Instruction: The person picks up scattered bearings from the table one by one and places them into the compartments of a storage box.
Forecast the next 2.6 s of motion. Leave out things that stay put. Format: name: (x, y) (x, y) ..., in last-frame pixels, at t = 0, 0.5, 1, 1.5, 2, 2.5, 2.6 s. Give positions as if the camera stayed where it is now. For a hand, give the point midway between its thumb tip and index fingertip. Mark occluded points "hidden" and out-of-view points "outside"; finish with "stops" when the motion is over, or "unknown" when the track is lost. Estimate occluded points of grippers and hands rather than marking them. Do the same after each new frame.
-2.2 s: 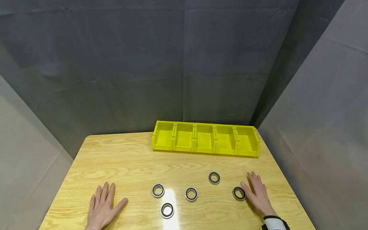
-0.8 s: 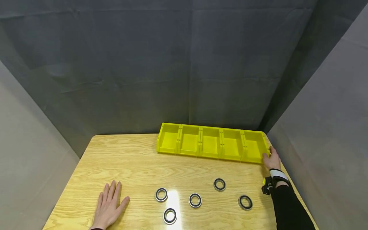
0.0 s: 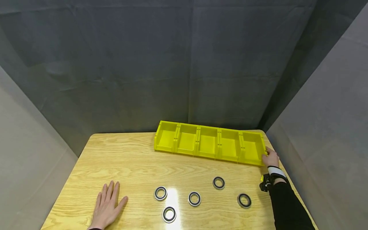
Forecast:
left hand: (124, 188) (131, 185) (140, 174) (148, 165) (153, 153) (157, 145) (157, 144)

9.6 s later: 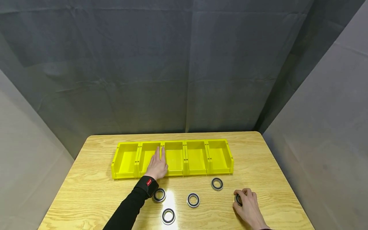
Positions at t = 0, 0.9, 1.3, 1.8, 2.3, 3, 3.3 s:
black and silver ring bearing: (241, 199) (232, 185) (228, 177) (225, 169) (222, 163) (220, 158) (219, 157)
right hand: (235, 197) (226, 183) (222, 175) (220, 168) (218, 161) (215, 156) (215, 156)

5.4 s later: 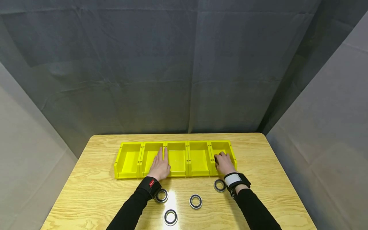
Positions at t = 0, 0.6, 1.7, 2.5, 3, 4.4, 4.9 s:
right hand: (215, 159) (218, 159) (220, 160) (218, 175) (215, 181) (216, 185) (216, 186)

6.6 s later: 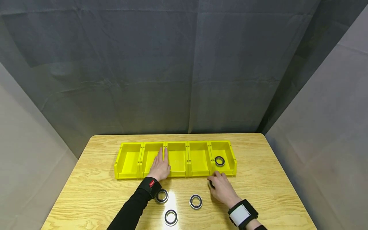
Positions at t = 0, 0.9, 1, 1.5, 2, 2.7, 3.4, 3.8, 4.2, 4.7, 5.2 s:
black and silver ring bearing: (214, 183) (205, 167) (204, 165) (200, 160) (198, 160) (197, 162) stops
right hand: (210, 183) (201, 167) (200, 165) (196, 161) (196, 161) (195, 162) (195, 162) (195, 159) (203, 153) (210, 151) (211, 151)

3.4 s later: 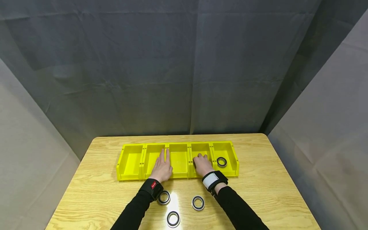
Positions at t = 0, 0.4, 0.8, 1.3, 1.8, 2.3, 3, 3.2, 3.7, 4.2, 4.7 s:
right hand: (197, 163) (197, 160) (205, 154) (212, 151) stops

